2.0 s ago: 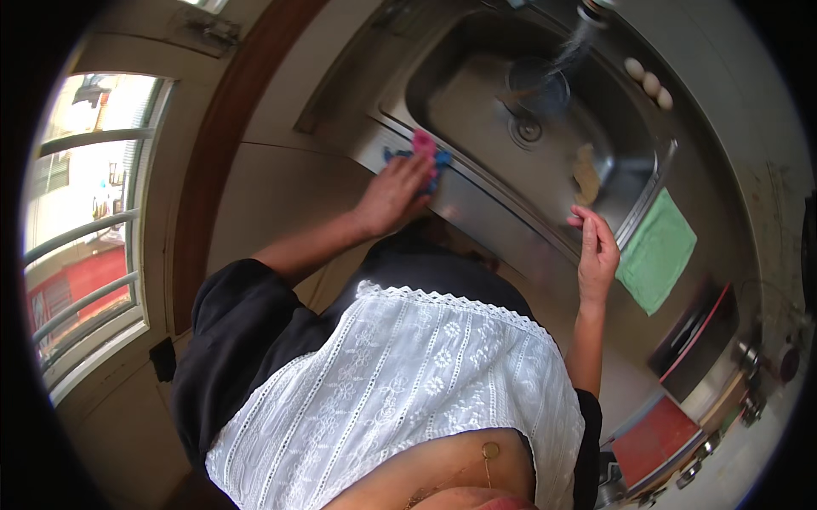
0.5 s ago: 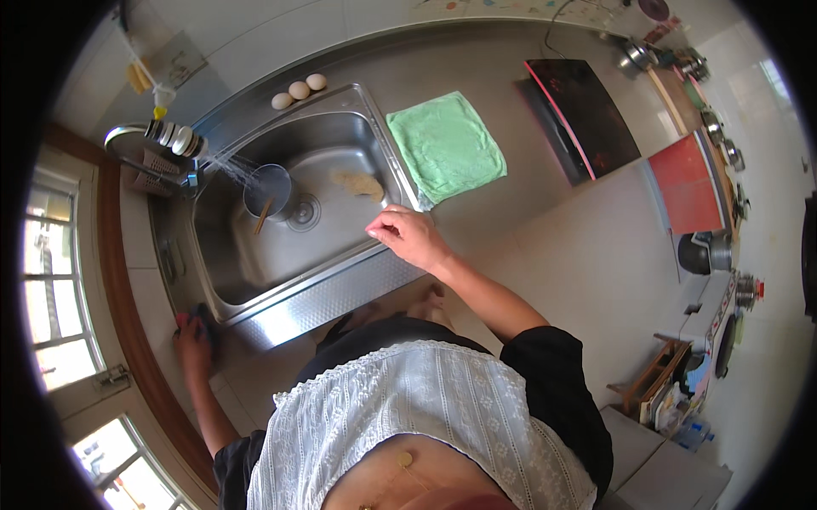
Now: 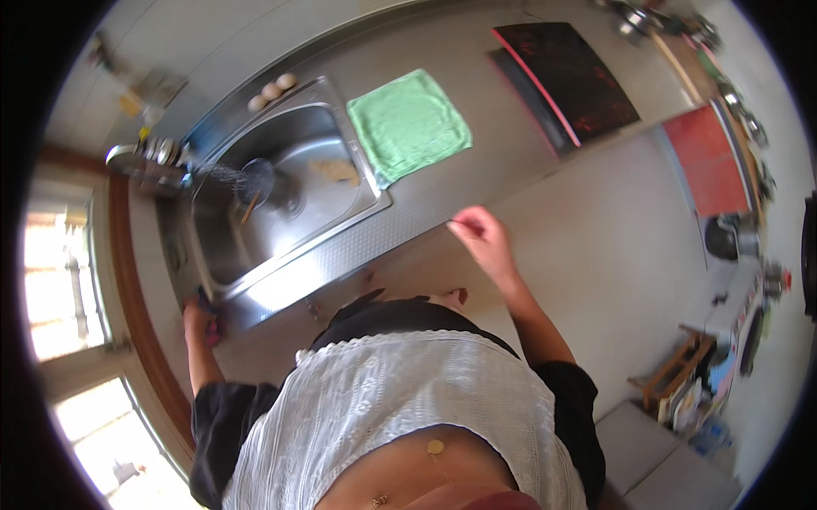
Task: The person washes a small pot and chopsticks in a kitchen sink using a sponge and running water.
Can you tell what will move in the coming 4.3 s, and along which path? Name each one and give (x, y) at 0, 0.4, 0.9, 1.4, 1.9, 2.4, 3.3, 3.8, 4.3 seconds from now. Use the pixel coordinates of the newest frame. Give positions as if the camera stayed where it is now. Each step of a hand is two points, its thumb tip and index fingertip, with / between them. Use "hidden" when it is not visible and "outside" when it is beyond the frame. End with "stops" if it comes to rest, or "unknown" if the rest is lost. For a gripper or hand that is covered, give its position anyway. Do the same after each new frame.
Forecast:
pink and blue cloth: (207, 312) (216, 279) (563, 244) (618, 248) (640, 169) (640, 136) (653, 163) (677, 206) (692, 205)
kitchen drawer: hidden hidden (629, 142) (629, 142) (633, 138) (637, 135) (636, 145) (639, 160) (639, 160)
left hand: (209, 316)/(202, 300) (215, 277)/(211, 264) (541, 259)/(568, 218) (580, 194)/(590, 185) (630, 126)/(634, 119) (653, 124)/(647, 114) (667, 200)/(657, 190) (664, 196)/(658, 193) (667, 192)/(662, 191)
right hand: (452, 227)/(457, 225) (491, 240)/(492, 233) (564, 242)/(565, 217) (634, 242)/(623, 230) (650, 167)/(642, 159) (641, 133)/(638, 130) (656, 158)/(646, 153) (679, 204)/(670, 199) (695, 202)/(685, 199)

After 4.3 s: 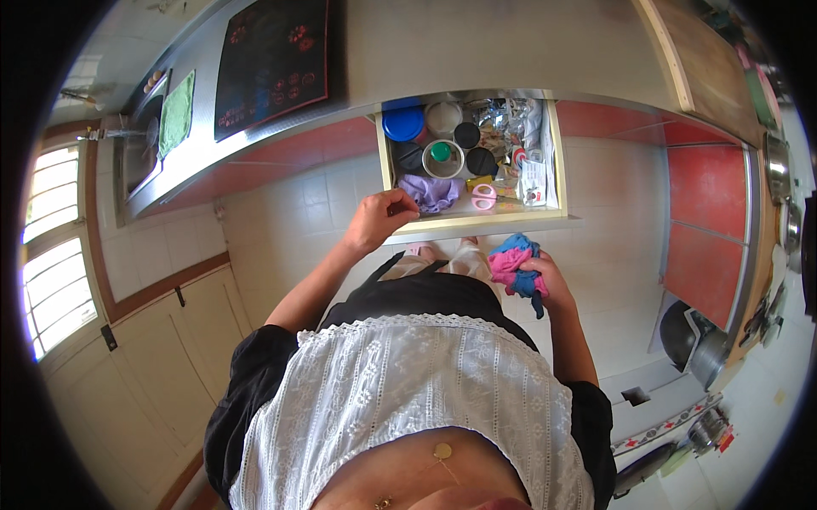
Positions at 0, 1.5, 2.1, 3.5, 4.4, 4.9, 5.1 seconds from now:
pink and blue cloth: (517, 266) (352, 240) (342, 247) (290, 200) (196, 127) (208, 115) (208, 115)
plastic jar with pink label: (405, 129) (405, 129) (416, 121) (278, 81) (161, 109) (164, 113) (178, 115)
round blue jar lid: (403, 122) (403, 122) (416, 117) (282, 78) (160, 98) (164, 111) (177, 106)
left hand: (417, 216)/(415, 210) (330, 229)/(347, 222) (321, 239)/(334, 230) (259, 198)/(279, 187) (187, 128)/(189, 116) (178, 133)/(182, 125) (174, 137)/(176, 128)
right hand: (526, 264)/(512, 249) (431, 140)/(431, 143) (435, 124)/(440, 128) (322, 37)/(333, 32) (160, 76)/(166, 73) (167, 95)/(172, 93) (181, 92)/(187, 92)

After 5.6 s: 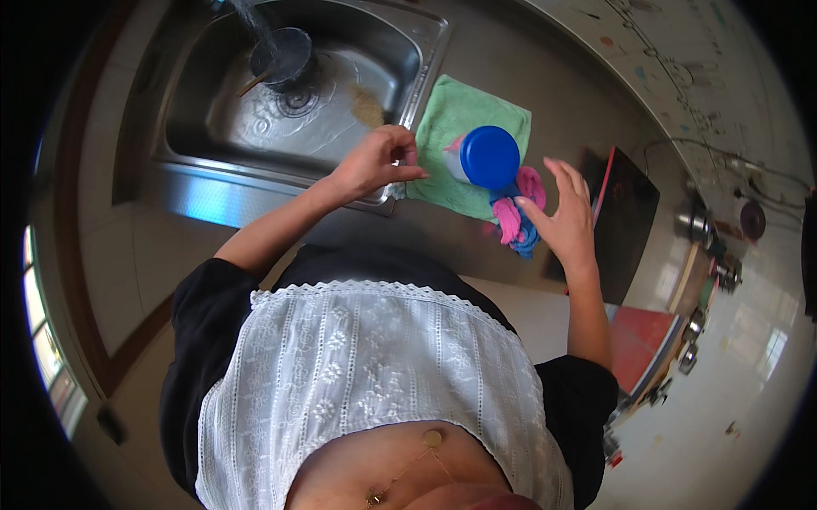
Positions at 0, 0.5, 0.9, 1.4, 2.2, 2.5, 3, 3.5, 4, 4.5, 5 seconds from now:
pink and blue cloth: (518, 213) (533, 215) (477, 175) (525, 177) (485, 173) (482, 175) (484, 168) (533, 154) (545, 151) stops
round blue jar lid: (490, 157) (490, 157) (487, 149) (488, 156) (484, 155) (482, 156) (485, 149) (522, 145) stops
left hand: (419, 176)/(408, 165) (427, 176)/(436, 133) (439, 180)/(449, 126) (443, 183)/(459, 123) (456, 181)/(465, 133) (458, 185)/(469, 133) (462, 183)/(471, 132) (459, 183)/(470, 133) (456, 186)/(466, 132) (464, 192)/(467, 135) (443, 178)/(446, 130)
right hand: (522, 206)/(546, 167) (543, 219)/(551, 213) (472, 192)/(487, 144) (537, 152)/(549, 125) (486, 191)/(497, 141) (477, 194)/(493, 131) (482, 185)/(494, 130) (527, 152)/(527, 127) (531, 166)/(538, 162) (493, 171)/(505, 173) (505, 159)/(508, 155)

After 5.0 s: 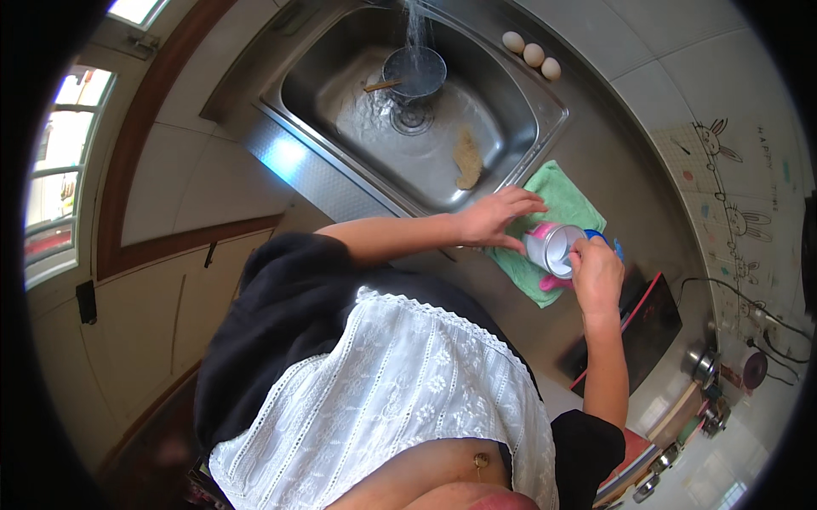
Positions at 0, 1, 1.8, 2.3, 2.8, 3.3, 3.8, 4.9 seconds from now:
small plastic spoon: (567, 259) (560, 260) (575, 269) (572, 277) (576, 270) (492, 71) (449, 31) hidden
left hand: (523, 251)/(543, 213) outside (354, 67)/(362, 74) (360, 108)/(366, 114) (355, 118)/(361, 122) (359, 124)/(364, 121) (358, 124)/(366, 117) (453, 194)/(462, 193)
right hand: (578, 257)/(581, 253) (561, 267)/(563, 261) (581, 286)/(584, 285) (575, 296)/(579, 295) (582, 294)/(588, 293) (511, 96)/(517, 94) (466, 64)/(461, 55) (604, 272)/(611, 269)

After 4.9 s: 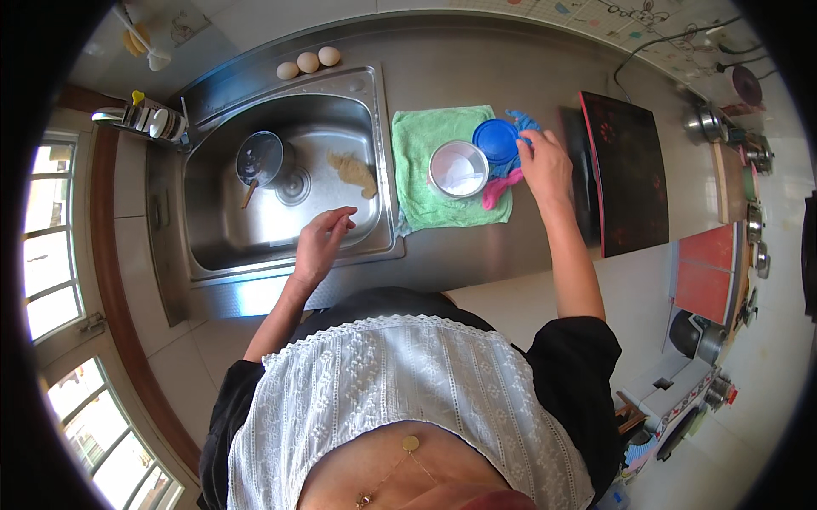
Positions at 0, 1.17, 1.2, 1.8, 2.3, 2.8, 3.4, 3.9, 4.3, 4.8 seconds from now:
plastic jar with pink label: (457, 170) (457, 170) (457, 170) (457, 170) (448, 170) (450, 170) (457, 169) (473, 142) (621, 100) (638, 118)
round blue jar lid: (497, 142) (477, 158) (473, 161) (459, 174) (462, 169) (461, 169) (459, 168) (488, 131) (642, 91) (657, 111)
left hand: (346, 220)/(353, 211) (372, 204)/(379, 197) (373, 204)/(380, 197) (426, 197)/(426, 152) (445, 190)/(445, 142) (442, 192)/(446, 142) (413, 187)/(405, 143) (379, 191)/(379, 171) (369, 187)/(369, 167) (357, 194)/(357, 174)
right hand: (523, 145)/(526, 135) (490, 185)/(494, 174) (487, 190)/(490, 179) (473, 187)/(482, 147) (477, 170)/(480, 139) (474, 173)/(476, 141) (465, 202)/(483, 136) (483, 156)/(495, 83) (624, 97)/(662, 81) (585, 121)/(596, 85)

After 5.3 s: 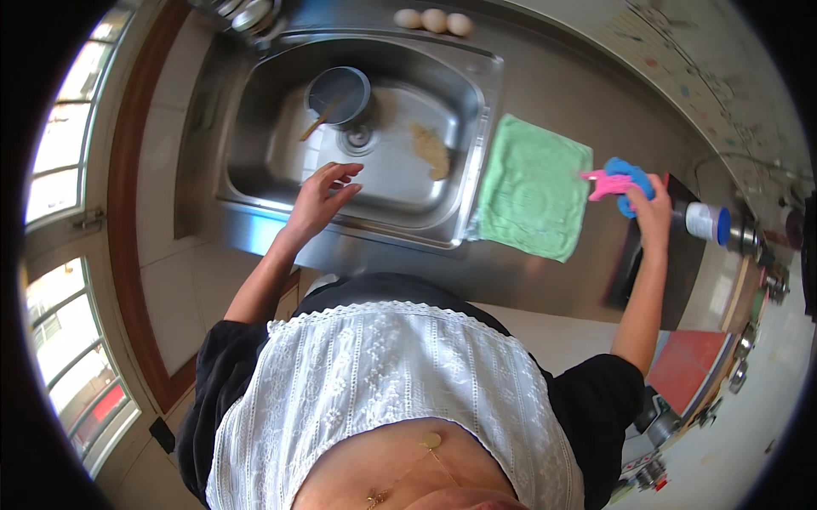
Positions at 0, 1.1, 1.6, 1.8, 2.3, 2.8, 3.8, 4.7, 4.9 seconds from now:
pink and blue cloth: (620, 185) (564, 96) stops
wooden chopsticks: (314, 126) (322, 126) (326, 127) (332, 125) (334, 128) (287, 140) (333, 118) (344, 114) (327, 130)
tan dish sponge: (430, 150) (387, 111) (368, 101) (371, 108) (352, 112) (358, 119) (341, 106) (329, 127) (351, 112)
left hand: (358, 187)/(363, 168) (323, 135)/(328, 141) (327, 127)/(336, 134) (332, 125)/(338, 131) (338, 125)/(336, 139) (279, 149)/(277, 163) (337, 122)/(339, 130) (339, 139)/(335, 146) (321, 147)/(315, 159)
right hand: (630, 188)/(637, 178) (389, 115)/(413, 96) (370, 123)/(365, 107) (364, 114)/(365, 108) (341, 108)/(342, 114) (361, 102)/(359, 106) (344, 107)/(351, 98) (331, 112)/(334, 111) (354, 100)/(358, 102)

